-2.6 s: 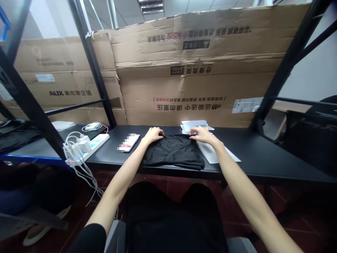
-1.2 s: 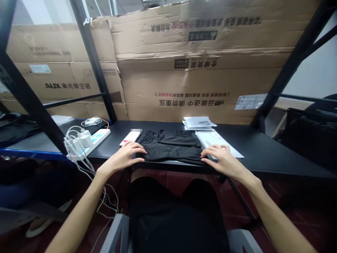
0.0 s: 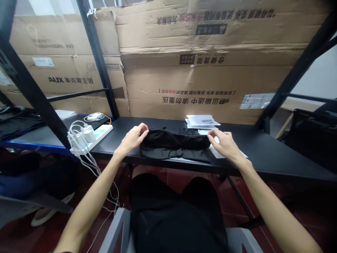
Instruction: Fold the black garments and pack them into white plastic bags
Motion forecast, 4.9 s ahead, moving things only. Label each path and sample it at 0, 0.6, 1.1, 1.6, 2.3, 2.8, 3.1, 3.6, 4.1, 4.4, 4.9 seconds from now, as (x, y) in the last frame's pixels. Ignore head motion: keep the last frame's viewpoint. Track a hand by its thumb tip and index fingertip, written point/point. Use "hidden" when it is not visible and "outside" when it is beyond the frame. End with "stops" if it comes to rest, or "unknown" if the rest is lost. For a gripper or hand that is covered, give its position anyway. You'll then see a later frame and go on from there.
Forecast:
black garment: (176, 140) (175, 136) (177, 138) (178, 137) (185, 137) (182, 137) (180, 134) (188, 135) (190, 141) (189, 141) (187, 144)
white plastic bag: (221, 144) (221, 144) (221, 144) (221, 144) (221, 144) (221, 144) (221, 144) (221, 144) (224, 143) (223, 142) (197, 132)
left hand: (148, 131)/(148, 132) (151, 129)/(151, 129) (149, 139)/(148, 136) (155, 133)/(155, 128) (182, 147)/(185, 142) (169, 133)/(164, 132) (166, 132)/(164, 125) (181, 134)/(186, 125) (186, 137)/(188, 133) (186, 141)/(186, 136) (187, 129)/(190, 127)
right hand: (208, 136)/(208, 138) (199, 131)/(200, 133) (160, 134)/(166, 127) (156, 139)/(164, 133) (185, 150)/(189, 137) (174, 145)/(177, 137) (172, 147)/(173, 140) (185, 149)/(186, 141) (210, 141)/(212, 142) (216, 143)/(212, 145) (199, 132)/(196, 133)

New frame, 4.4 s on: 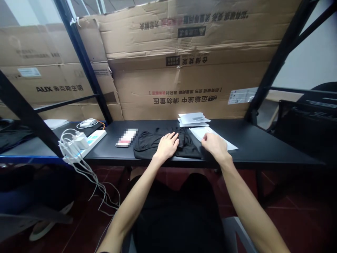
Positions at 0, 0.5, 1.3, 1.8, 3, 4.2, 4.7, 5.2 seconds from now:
white plastic bag: (211, 138) (184, 131) (172, 129) (171, 130) (163, 120) (161, 129) (168, 126) (164, 126)
left hand: (178, 140)/(178, 134) (176, 128)/(180, 126) (170, 131)/(173, 130) (170, 133)/(172, 133) (162, 126)/(164, 122) (163, 132)/(168, 129) (164, 127)/(166, 126) (169, 130)/(170, 128)
right hand: (206, 140)/(203, 142) (188, 130)/(186, 132) (180, 149)/(177, 148) (180, 148)/(179, 150) unknown

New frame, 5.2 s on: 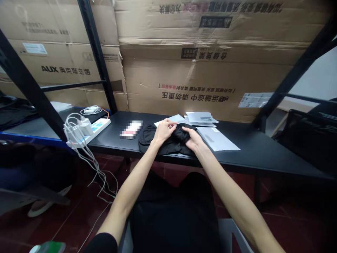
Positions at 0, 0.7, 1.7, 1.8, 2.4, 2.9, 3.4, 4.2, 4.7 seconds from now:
white plastic bag: (173, 121) (172, 124) (176, 125) (177, 126) (175, 130) stops
left hand: (176, 126)/(178, 124) (177, 126)/(180, 125) (177, 132)/(181, 126) (175, 137)/(179, 126) (165, 138)/(166, 139) (166, 138)/(166, 137) (163, 137)/(164, 140) stops

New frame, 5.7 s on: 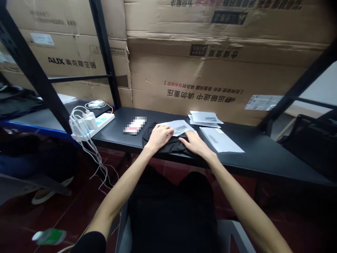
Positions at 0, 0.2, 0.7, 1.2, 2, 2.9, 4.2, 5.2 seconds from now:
black garment: (173, 145) (173, 145) (173, 145) (173, 145) (173, 145) (181, 139) (182, 142) (181, 140)
white plastic bag: (178, 128) (177, 128) (177, 127) (178, 128) (190, 106) (208, 113) stops
left hand: (170, 134)/(172, 135) (171, 134)/(172, 135) (172, 133)/(172, 135) (168, 132)/(171, 134) (168, 128)/(172, 122) (169, 132)/(171, 130) (164, 128)/(167, 129) (149, 144)/(148, 144)
right hand: (181, 138)/(181, 135) (183, 135)/(181, 134) (181, 132)/(179, 134) (197, 131)/(194, 132) (202, 110)/(195, 101) (198, 120)/(200, 121) (206, 137)/(201, 136) (211, 157)/(208, 156)

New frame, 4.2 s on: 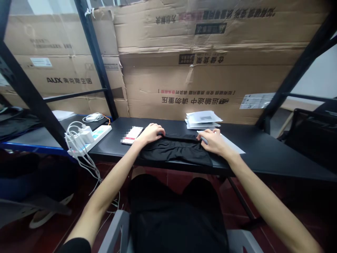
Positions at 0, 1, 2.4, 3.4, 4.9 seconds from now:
black garment: (177, 150) (174, 148) (176, 138) stops
left hand: (161, 136)/(164, 136) (146, 153)/(145, 154) (153, 131)/(153, 130) (158, 129)/(155, 131) (167, 133)/(158, 137)
right hand: (204, 141)/(199, 140) (210, 162)/(208, 160) (199, 135)/(200, 133) (164, 141)/(170, 134) (167, 146)/(179, 134)

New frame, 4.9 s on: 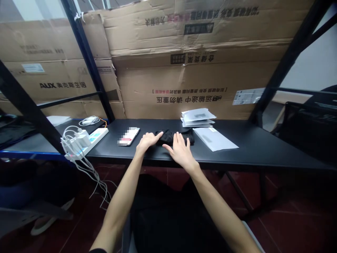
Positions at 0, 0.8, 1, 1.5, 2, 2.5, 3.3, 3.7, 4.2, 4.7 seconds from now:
black garment: (174, 138) (175, 133) (181, 136) (180, 137) (178, 141) (177, 140) (175, 141) (182, 141) (187, 143) hidden
white plastic bag: (215, 139) (215, 139) (215, 139) (215, 137) (197, 134) (165, 128) (169, 130) (164, 133) (163, 139) (162, 137)
left hand: (163, 133)/(155, 137) (171, 129)/(170, 125) (179, 134)/(181, 130) (187, 139)/(183, 132) (185, 139)/(183, 134) (166, 131)/(169, 130) (168, 131)/(171, 130) (173, 137)/(175, 137) (176, 142)/(177, 135) (173, 141)/(176, 134)
right hand: (164, 145)/(174, 133) (168, 146)/(172, 136) (174, 149)/(174, 140) (204, 140)/(206, 137) (204, 136)/(203, 139) (173, 127)/(172, 128) (176, 139)/(175, 137) (191, 145)/(184, 140) (191, 137)/(191, 144) unknown

